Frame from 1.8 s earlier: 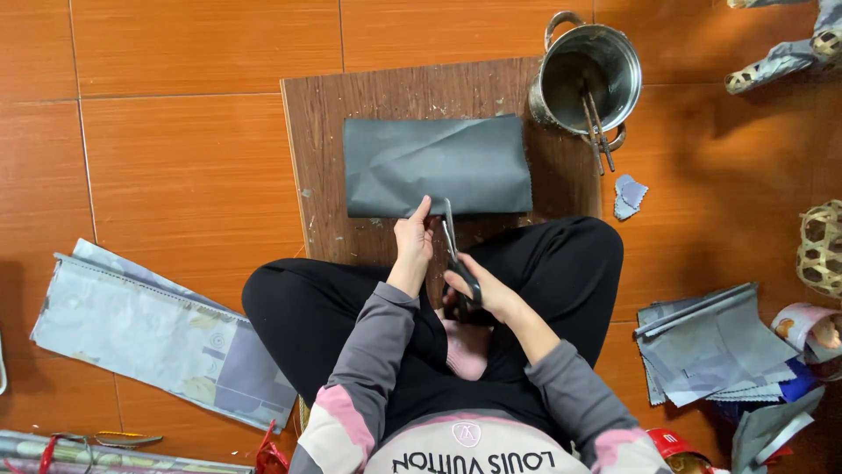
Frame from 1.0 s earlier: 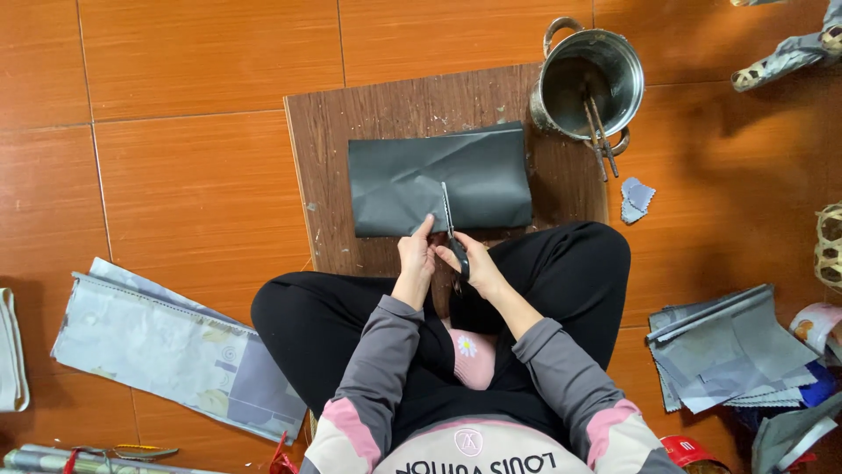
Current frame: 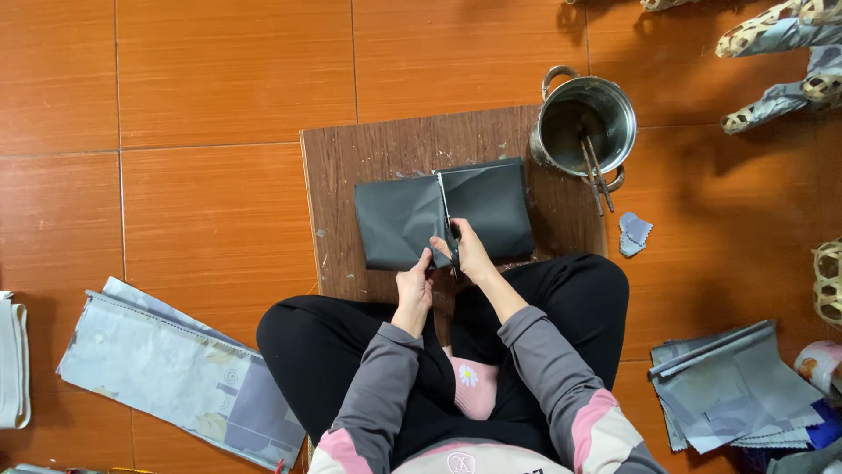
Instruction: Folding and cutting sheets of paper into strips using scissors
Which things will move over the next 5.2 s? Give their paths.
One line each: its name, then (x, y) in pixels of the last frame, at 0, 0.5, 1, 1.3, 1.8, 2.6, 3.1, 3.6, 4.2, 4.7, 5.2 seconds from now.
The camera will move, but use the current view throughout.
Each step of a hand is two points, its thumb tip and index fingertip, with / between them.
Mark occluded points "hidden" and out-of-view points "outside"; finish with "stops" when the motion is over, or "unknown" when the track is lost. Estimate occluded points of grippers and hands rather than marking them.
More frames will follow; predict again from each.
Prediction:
black-handled pinking scissors: (447, 224) (449, 224) (440, 265) (449, 289) (475, 298) (384, 458) (438, 379) (440, 369) (445, 363) (447, 331) (452, 324)
dark gray folded paper sheet: (400, 222) (402, 231) (395, 300) (406, 322) (345, 314) (316, 343) (368, 322) (380, 316) (387, 324) (392, 321) (395, 326)
left hand: (431, 243)/(422, 248) (434, 252)/(425, 262) (352, 315)/(358, 288) (386, 343)/(374, 313) (343, 359)/(318, 334) (312, 385)/(313, 360) (387, 344)/(399, 322) (389, 348)/(405, 325) (394, 356)/(409, 333) (402, 357)/(411, 338) (406, 359)/(415, 339)
right hand: (432, 235)/(444, 225) (429, 242)/(438, 224) (438, 311)/(441, 257) (443, 335)/(451, 280) (459, 346)/(467, 301) outside/(372, 451) (467, 381)/(419, 381) (474, 367)/(419, 373) (464, 356)/(429, 377) (467, 328)/(426, 332) (470, 318)/(432, 325)

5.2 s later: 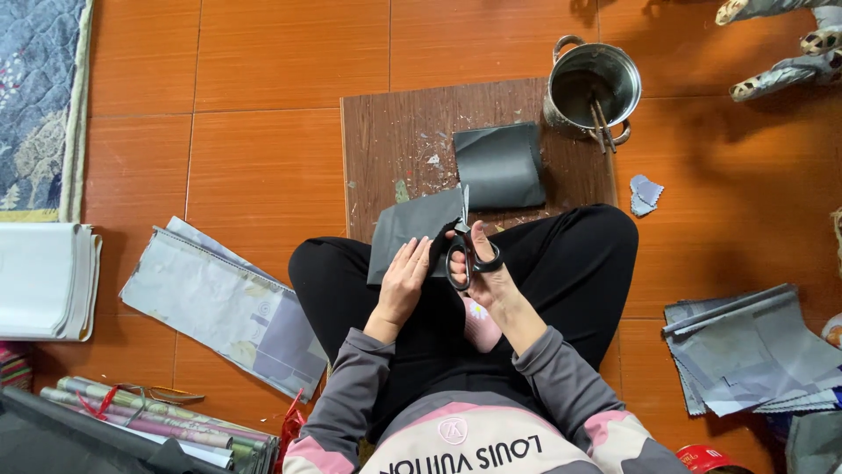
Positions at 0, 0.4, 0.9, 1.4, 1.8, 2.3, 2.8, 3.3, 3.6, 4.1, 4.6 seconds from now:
black-handled pinking scissors: (464, 230) (499, 212) (503, 208) (458, 256) (436, 270) (433, 276) (434, 276) (443, 276) (459, 276) (468, 265) (475, 254)
dark gray folded paper sheet: (413, 230) (407, 223) (433, 227) (343, 197) (357, 204) (358, 200) (368, 208) (382, 212) (395, 219) (409, 232) (426, 238)
left hand: (422, 262)/(430, 244) (393, 256)/(402, 225) (344, 240)/(384, 216) (350, 218)/(340, 215) (356, 224)/(346, 222) (329, 211)/(336, 217) (338, 214)/(347, 225) (353, 220)/(363, 229) (366, 226)/(373, 233) (380, 232)/(387, 241) (393, 240)/(398, 251)
right hand: (481, 222)/(447, 235) (491, 216)/(480, 210) (469, 241)/(494, 202) (454, 305)/(444, 257) (473, 292)/(418, 267) (458, 295)/(420, 281) (457, 300)/(418, 276) (463, 289)/(423, 268) (465, 275)/(435, 258) (470, 260)/(443, 261) (483, 244)/(449, 267)

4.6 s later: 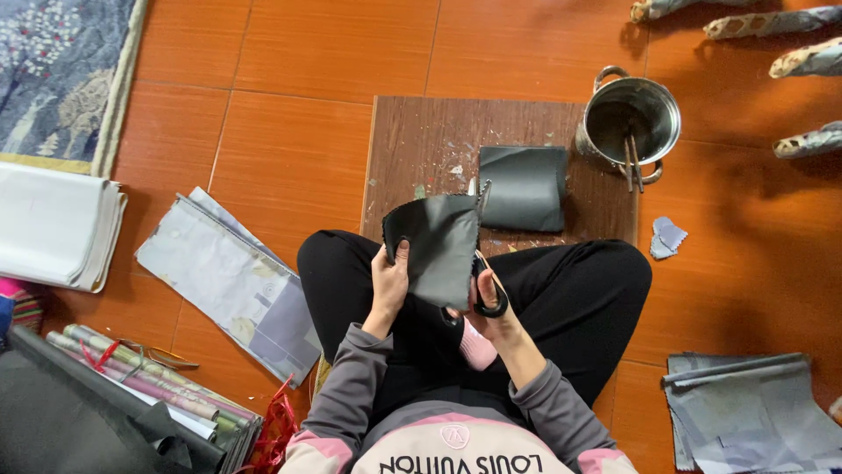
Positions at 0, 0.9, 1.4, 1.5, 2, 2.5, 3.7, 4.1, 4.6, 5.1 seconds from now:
black-handled pinking scissors: (482, 270) (495, 237) (493, 228) (498, 228) (517, 225) (545, 229) (492, 244) (461, 248) (453, 248) (469, 246)
dark gray folded paper sheet: (435, 245) (337, 184) (306, 206) stops
dark gray folded paper strip: (522, 188) (522, 188) (522, 188) (522, 188) (529, 187) (521, 176) (433, 265) (434, 244) (445, 230) (439, 235)
left hand: (403, 242)/(406, 253) (323, 193)/(318, 193) (406, 157)/(407, 146) (465, 166)/(470, 158) (508, 166)/(525, 144) (518, 239)/(528, 209) (406, 259)/(411, 238) (429, 249)/(434, 244) (435, 254)/(437, 251) (442, 259)/(440, 249)
right hand: (491, 262)/(453, 279) (491, 239)/(484, 236) (484, 233)/(478, 231) (490, 233)/(486, 229) (512, 225)/(504, 223) (538, 228)/(535, 224) (461, 286)/(481, 242) (437, 269)/(463, 235) (438, 269)/(461, 235) (443, 264)/(472, 232)

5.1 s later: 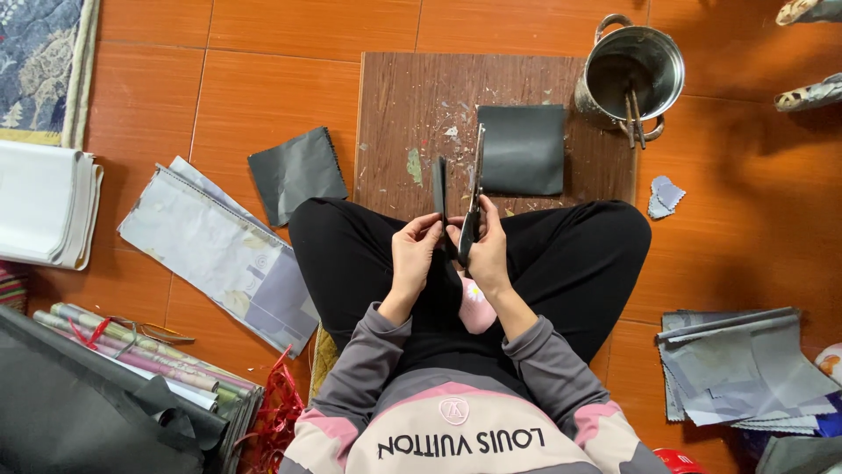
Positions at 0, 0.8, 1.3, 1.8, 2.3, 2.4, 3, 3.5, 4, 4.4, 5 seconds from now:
black-handled pinking scissors: (472, 208) (466, 206) (460, 206) (458, 206) (473, 197) (475, 183) (542, 84) (456, 165) (450, 163) (455, 217) (447, 197)
dark gray folded paper strip: (441, 198) (445, 199) (436, 201) (437, 201) (426, 184) (432, 185) (449, 128) (444, 132) (439, 135) (441, 137) (448, 141)
left hand: (444, 223)/(441, 213) (427, 205)/(430, 208) (415, 204)/(425, 222) (418, 204)/(426, 220) (450, 223)/(452, 217) (442, 212)/(443, 203) (373, 147)/(372, 141) (377, 128)/(366, 148) (428, 167)/(419, 181) (430, 162)/(419, 178) (440, 164)/(427, 181)
right hand: (446, 227)/(475, 194) (444, 232)/(471, 197) (441, 234)/(463, 199) (440, 234)/(462, 200) (460, 224)/(483, 186) (468, 208)/(484, 168) (547, 128)/(558, 89) (467, 195)/(468, 163) (438, 188)/(451, 168) (450, 216)/(450, 220) (434, 205)/(436, 207)

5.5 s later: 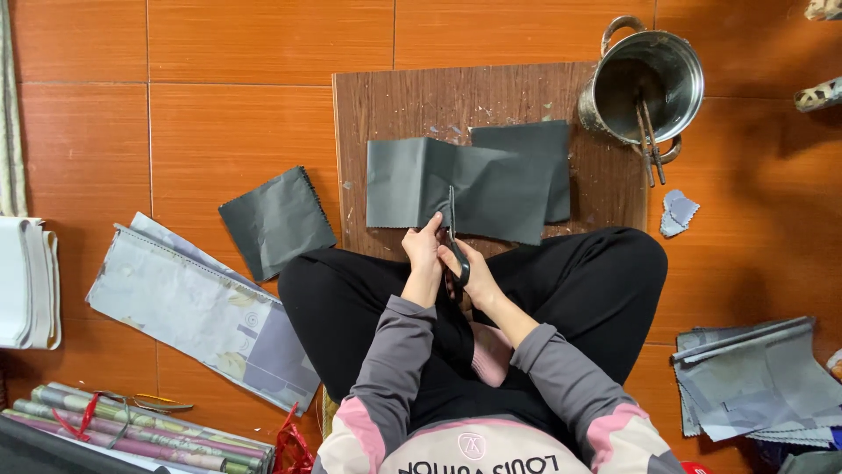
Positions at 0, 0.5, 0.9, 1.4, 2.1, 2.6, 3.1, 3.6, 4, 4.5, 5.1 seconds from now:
black-handled pinking scissors: (451, 240) (449, 232) (448, 231) (450, 221) (452, 213) (454, 206) (454, 201) (458, 185) (462, 182) (456, 185) (460, 194)
dark gray folded paper strip: (455, 187) (445, 188) (443, 190) (443, 191) (437, 196) (417, 198) (403, 204) (413, 197) (418, 194) (414, 188) (348, 181)
left hand: (440, 214)/(431, 225) (440, 199)/(425, 217) (431, 207)/(419, 217) (431, 205)/(421, 216) (435, 202)/(418, 220) (438, 205)/(416, 223) (434, 215)/(414, 225) (389, 247)/(379, 230) (415, 238)/(405, 208) (408, 224)/(410, 195) (293, 222)/(273, 198)
right hand: (437, 248)/(438, 247) (433, 235)/(446, 220) (426, 231)/(442, 207) (429, 225)/(446, 204) (429, 222)/(445, 195) (433, 214)/(450, 186) (443, 209)/(456, 182) (440, 206)/(463, 178) (446, 197)/(463, 174) (445, 201)/(459, 178) (443, 205)/(459, 188)

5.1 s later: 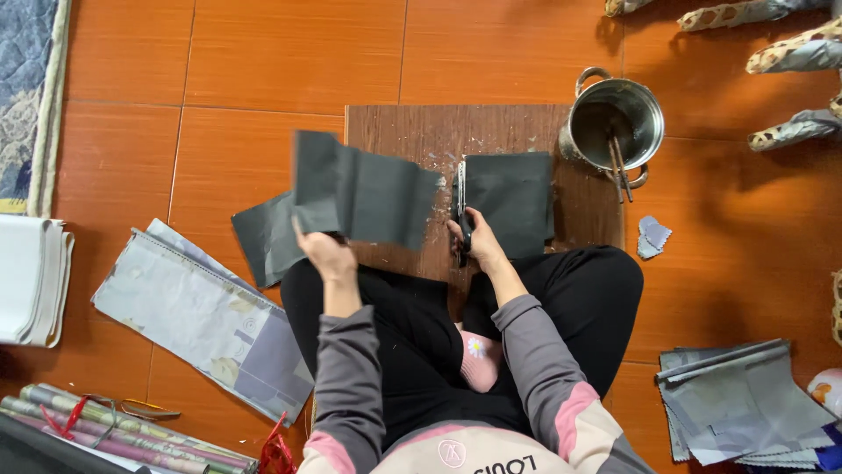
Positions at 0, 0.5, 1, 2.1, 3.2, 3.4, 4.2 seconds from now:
black-handled pinking scissors: (462, 213) (499, 202) (457, 273) (430, 255) (425, 247) (426, 248) (429, 236)
dark gray folded paper strip: (362, 192) (377, 119) (428, 178) (417, 188) (427, 198) (423, 202) (423, 209)
left hand: (310, 225)/(293, 204) (364, 157)/(381, 147) (395, 216)/(411, 207) (416, 221)/(406, 239) (418, 216)/(415, 231) (419, 217)/(415, 234) (417, 223)/(413, 241)
right hand: (446, 221)/(461, 208) (501, 210)/(500, 193) (452, 285)/(447, 281) (412, 267)/(423, 263) (408, 255)/(416, 264) (411, 257)/(418, 266) (414, 244)/(421, 253)

